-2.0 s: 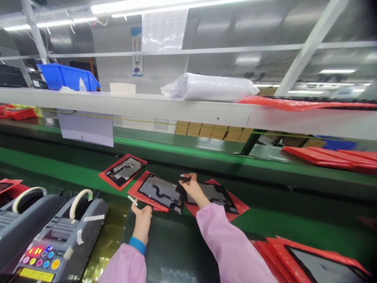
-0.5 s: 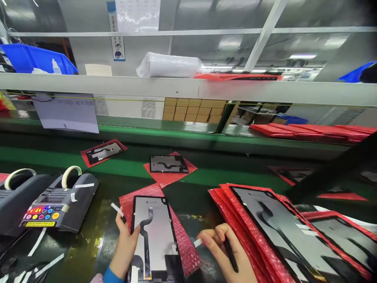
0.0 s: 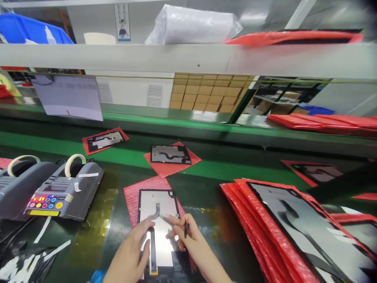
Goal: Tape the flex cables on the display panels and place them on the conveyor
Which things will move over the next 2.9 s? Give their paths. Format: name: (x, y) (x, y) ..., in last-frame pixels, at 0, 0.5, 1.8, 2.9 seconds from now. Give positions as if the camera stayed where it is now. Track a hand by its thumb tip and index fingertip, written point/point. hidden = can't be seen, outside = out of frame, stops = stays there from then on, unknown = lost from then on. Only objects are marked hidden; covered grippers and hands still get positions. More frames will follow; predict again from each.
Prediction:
black tweezers: (186, 229) (178, 216) (184, 215) (162, 212)
white tape strip: hidden hidden (162, 222) (149, 224)
white tape strip: (164, 217) (159, 207) hidden hidden
left hand: (146, 241)/(152, 224) (143, 224)/(159, 208) (156, 271)/(162, 244) (126, 252)/(149, 237)
right hand: (176, 223)/(183, 229) (164, 213)/(175, 216) (164, 219)/(181, 218) (150, 217)/(158, 213)

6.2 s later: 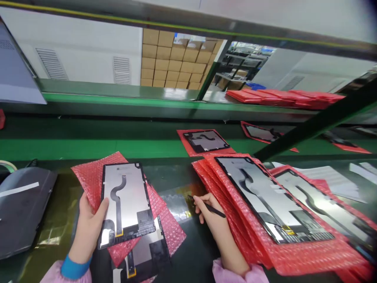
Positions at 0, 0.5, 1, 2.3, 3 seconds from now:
black tweezers: (211, 208) (210, 262) hidden (213, 218) (204, 230)
left hand: (108, 195)/(94, 184) (106, 279)/(112, 255) outside (117, 269)/(127, 250) (103, 241)/(112, 229)
right hand: (193, 196)/(198, 203) (187, 238)/(193, 255) unknown

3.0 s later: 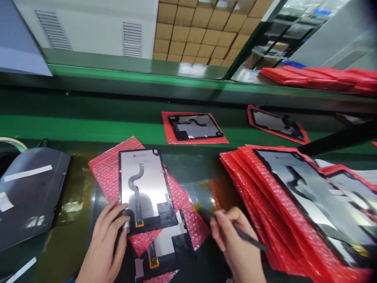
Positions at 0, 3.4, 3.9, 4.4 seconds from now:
display panel with flex cable: (196, 126) (196, 126) (196, 126) (125, 122)
red bubble wrap sleeve: (194, 128) (194, 128) (194, 128) (123, 126)
black tweezers: (240, 233) (161, 217) (139, 174) (151, 137)
white tape strip: hidden (132, 234) (127, 189) (130, 188)
right hand: (214, 212)/(221, 227) (131, 239)/(152, 221) (121, 185)/(135, 178) (150, 140)/(144, 138)

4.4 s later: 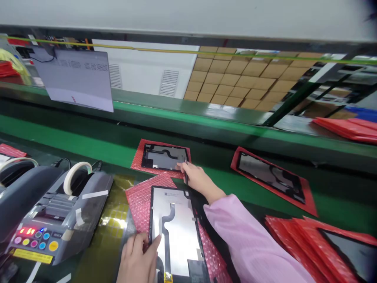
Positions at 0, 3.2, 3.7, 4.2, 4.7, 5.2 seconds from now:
display panel with flex cable: (165, 157) (175, 251) stops
red bubble wrap sleeve: (162, 159) (176, 253) stops
display panel with flex cable: (271, 176) (271, 176) (271, 176) (271, 176) (271, 176) (192, 157)
red bubble wrap sleeve: (273, 180) (273, 180) (273, 180) (273, 180) (273, 180) (192, 159)
black tweezers: (186, 175) hidden hidden outside (174, 236) (198, 173)
white tape strip: hidden hidden (34, 272) outside (158, 243) (158, 234)
left hand: (148, 252)/(161, 239) outside outside/(63, 268) outside (146, 274)/(160, 256) (144, 270)/(161, 254)

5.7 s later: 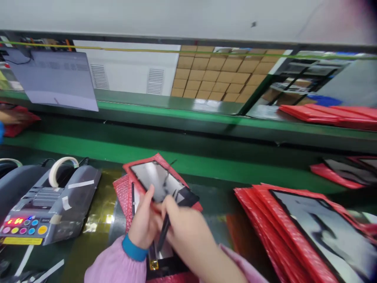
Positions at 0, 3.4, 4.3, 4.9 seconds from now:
display panel with flex cable: (162, 182) (153, 229) stops
red bubble wrap sleeve: (160, 182) (155, 233) stops
black tweezers: (164, 231) hidden (160, 214) (158, 208)
white tape strip: hidden outside (147, 224) (145, 225)
left hand: (157, 189)/(157, 185) outside (158, 264)/(156, 243) (154, 264)/(154, 243)

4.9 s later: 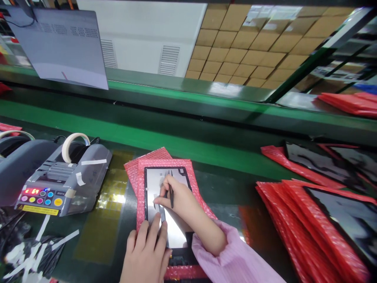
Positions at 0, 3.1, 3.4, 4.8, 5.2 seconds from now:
display panel with flex cable: (323, 164) (265, 116) (179, 135) (176, 221) (176, 221)
red bubble wrap sleeve: (303, 167) (244, 111) (155, 129) (178, 222) (178, 222)
black tweezers: (171, 193) hidden (288, 180) (297, 263) (300, 265)
left hand: (165, 245)/(166, 225) (220, 179)/(217, 156) (192, 165)/(163, 145) unknown
right hand: (155, 199)/(166, 192) (250, 120)/(253, 110) (254, 182)/(277, 166) (284, 245)/(268, 243) (272, 239)/(267, 249)

